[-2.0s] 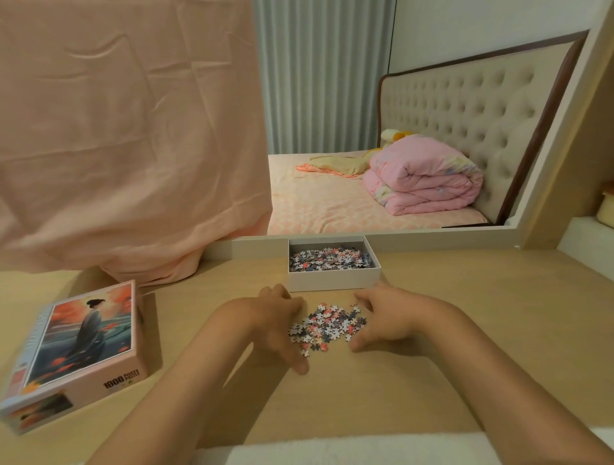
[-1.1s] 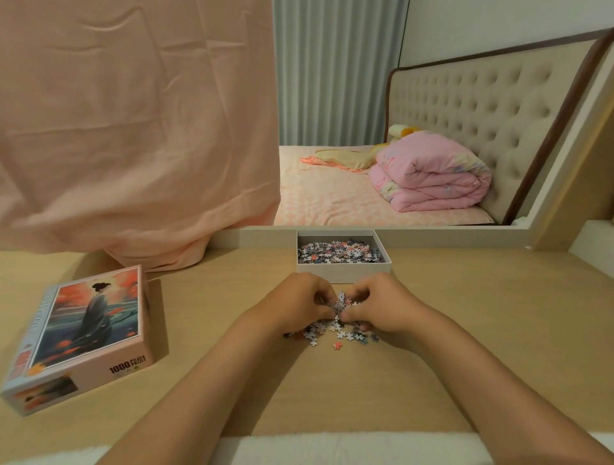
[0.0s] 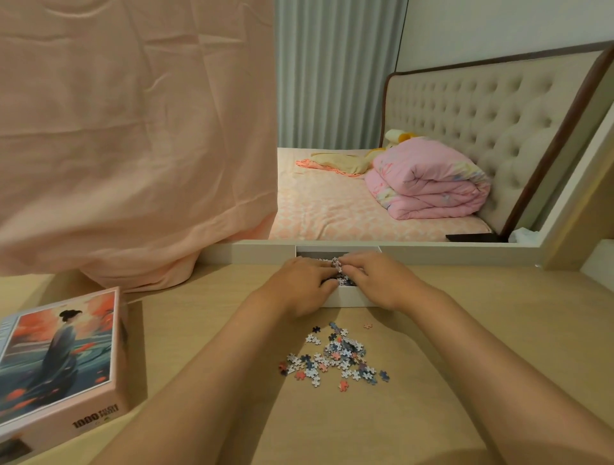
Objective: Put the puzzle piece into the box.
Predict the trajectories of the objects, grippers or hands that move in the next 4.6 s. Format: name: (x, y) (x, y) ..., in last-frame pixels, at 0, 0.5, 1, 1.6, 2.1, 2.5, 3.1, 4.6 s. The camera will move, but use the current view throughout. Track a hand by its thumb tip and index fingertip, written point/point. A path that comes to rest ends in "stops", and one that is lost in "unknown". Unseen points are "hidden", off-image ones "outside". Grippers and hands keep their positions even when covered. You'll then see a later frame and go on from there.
loose jigsaw puzzle pieces: (333, 358) (333, 358) (333, 358) (333, 358) (341, 357) (344, 349) (341, 332) (339, 352)
left hand: (337, 276)/(344, 267) (317, 304)/(323, 297) (320, 352)/(329, 318) (320, 373)/(324, 325) (329, 367)/(325, 327) (344, 364)/(345, 335) (343, 334)/(342, 327) (317, 352)/(316, 324)
right hand: (342, 265)/(334, 262) (341, 293)/(328, 292) (358, 320)/(337, 316) (386, 348)/(362, 326) (356, 380)/(363, 350) (342, 374)/(338, 343) (346, 338)/(344, 329) (349, 332)/(337, 342)

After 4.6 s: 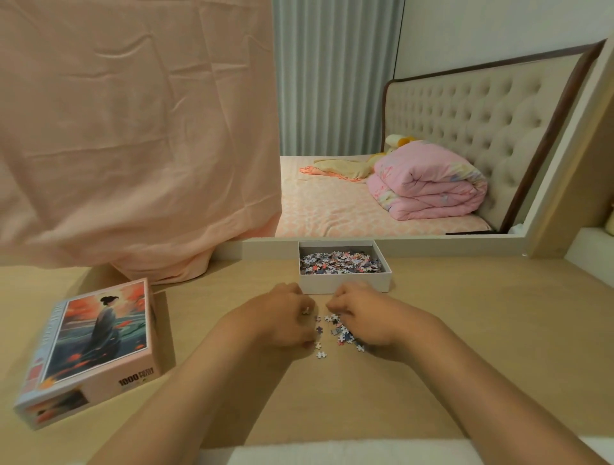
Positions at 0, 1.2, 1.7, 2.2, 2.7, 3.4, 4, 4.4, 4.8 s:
loose jigsaw puzzle pieces: (338, 330) (337, 326) (334, 319) (337, 236) (334, 333) (336, 332) (327, 330) (330, 326) (330, 325)
left hand: (317, 328)/(317, 306) (339, 340)/(338, 317) (335, 325)/(328, 319) (340, 244)/(334, 238) (325, 262)/(331, 253) (330, 354)/(326, 308) (315, 340)/(315, 317) (320, 332)/(316, 314) (326, 330)/(326, 319)
right hand: (345, 311)/(335, 321) (334, 342)/(334, 326) (333, 329)/(332, 321) (339, 245)/(340, 238) (352, 258)/(339, 257) (352, 342)/(370, 326) (327, 347)/(342, 331) (331, 341)/(343, 326) (329, 337)/(327, 323)

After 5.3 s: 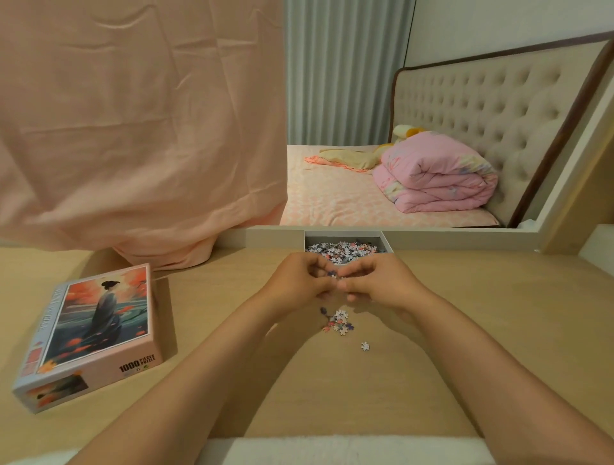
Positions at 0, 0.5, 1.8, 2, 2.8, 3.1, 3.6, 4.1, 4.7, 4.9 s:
loose jigsaw puzzle pieces: (335, 276) (338, 323) (333, 316) (333, 318) (343, 232) (340, 317) (338, 313) (340, 318) (338, 318) (338, 324)
left hand: (339, 285)/(335, 277) (334, 250)/(341, 242) (330, 320)/(334, 310) (330, 323)/(332, 309) (340, 238)/(339, 234) (330, 247)/(335, 241) (339, 313)/(340, 301) (336, 312)/(337, 308) (335, 315)/(344, 313) (334, 315)/(339, 311)
right hand: (338, 290)/(340, 281) (348, 238)/(344, 239) (332, 327)/(328, 312) (334, 327)/(333, 316) (347, 238)/(345, 235) (354, 243)/(346, 239) (338, 321)/(336, 311) (339, 313)/(340, 312) (338, 325)/(336, 316) (340, 325)/(343, 321)

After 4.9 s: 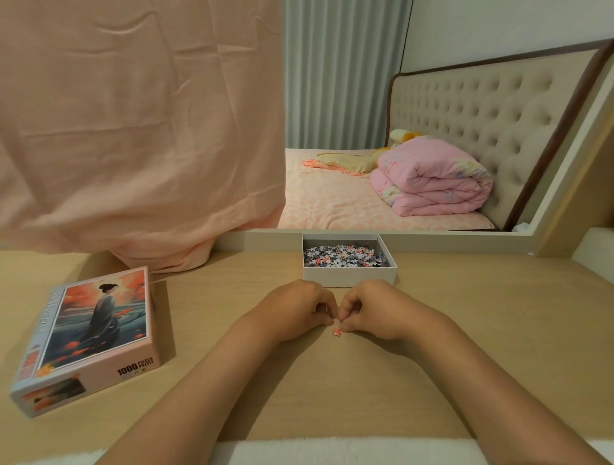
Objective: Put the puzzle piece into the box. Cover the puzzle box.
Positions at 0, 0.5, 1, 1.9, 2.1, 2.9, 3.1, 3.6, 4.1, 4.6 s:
white puzzle box base: (347, 261) (347, 261) (347, 261) (347, 261) (349, 256) (350, 280) (345, 282) (349, 295) stops
illustrated puzzle box lid: (94, 330) (94, 330) (94, 330) (94, 330) (94, 330) (94, 330) (94, 330) (106, 329) (176, 322) (184, 315)
left hand: (332, 319)/(337, 314) (324, 322)/(322, 316) (328, 246)/(326, 246) (329, 251)/(334, 250) (341, 257)/(343, 246) (338, 287)/(336, 258) (317, 277)/(317, 243) (136, 301)/(136, 298) (189, 289)/(189, 286) (176, 283)/(161, 287)
right hand: (338, 329)/(341, 325) (333, 334)/(329, 328) (346, 245)/(348, 248) (356, 250)/(352, 255) (345, 260)/(337, 249) (351, 281)/(342, 264) (338, 267)/(329, 257) (146, 351)/(146, 305) (231, 308)/(242, 297) (177, 367)/(237, 257)

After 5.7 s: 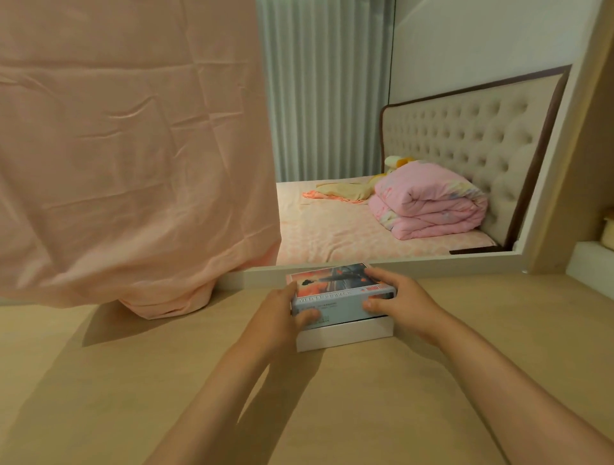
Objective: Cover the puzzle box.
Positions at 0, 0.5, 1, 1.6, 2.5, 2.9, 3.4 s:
illustrated puzzle box lid: (340, 290) (340, 293) (340, 294) (338, 300) (337, 316) (339, 316) (337, 288)
left hand: (319, 313)/(307, 303) (320, 329)/(306, 305) (317, 333)/(302, 304) (314, 295)/(298, 273) (330, 309)/(314, 282) (329, 341)/(317, 297) (326, 305)/(313, 275)
right hand: (366, 309)/(364, 272) (371, 330)/(365, 279) (372, 337)/(364, 279) (356, 310)/(358, 270) (342, 312)/(349, 284) (359, 344)/(362, 292) (349, 305)/(363, 273)

